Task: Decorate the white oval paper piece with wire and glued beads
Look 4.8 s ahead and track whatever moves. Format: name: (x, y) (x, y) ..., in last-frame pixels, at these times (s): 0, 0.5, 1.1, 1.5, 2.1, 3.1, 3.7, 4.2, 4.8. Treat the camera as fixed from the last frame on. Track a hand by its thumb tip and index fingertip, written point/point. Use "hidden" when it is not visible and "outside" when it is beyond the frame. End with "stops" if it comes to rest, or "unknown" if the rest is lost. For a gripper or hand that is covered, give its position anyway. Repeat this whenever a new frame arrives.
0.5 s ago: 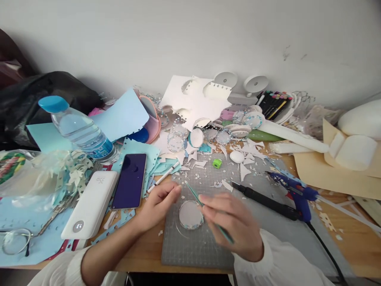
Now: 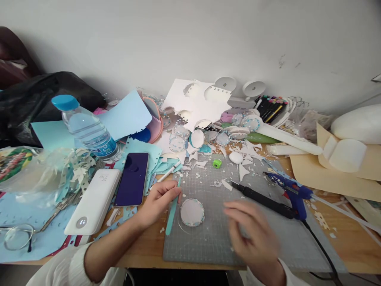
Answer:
teal tweezers: (173, 210) (171, 210) (172, 210) (173, 217) (175, 218) (176, 218) (174, 211) (178, 209) (180, 204)
blue hot glue gun: (293, 190) (294, 190) (281, 169) (230, 183) (229, 186) (228, 185) (296, 192) stops
left hand: (183, 188)/(178, 205) (183, 190)/(172, 207) (185, 193)/(171, 209) (186, 199)/(169, 212) (189, 202)/(170, 210) (188, 203)/(170, 211) (183, 192)/(177, 210) (182, 187)/(183, 204) (180, 180)/(172, 197)
right hand: (222, 217)/(208, 214) (290, 200)/(298, 201) (255, 174)/(268, 183) (224, 190)/(232, 202) (225, 193)/(232, 205) (226, 192)/(229, 199) (290, 200)/(294, 198) unknown

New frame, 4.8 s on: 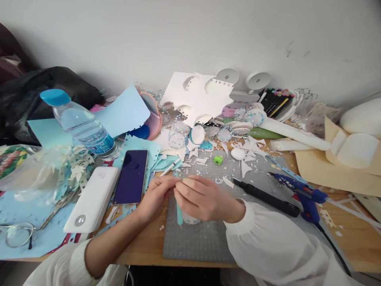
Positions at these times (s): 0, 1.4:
teal tweezers: (179, 203) (236, 183)
left hand: (179, 179)/(170, 195) (193, 217)/(209, 205)
right hand: (180, 195)/(176, 197) (226, 186)/(227, 185)

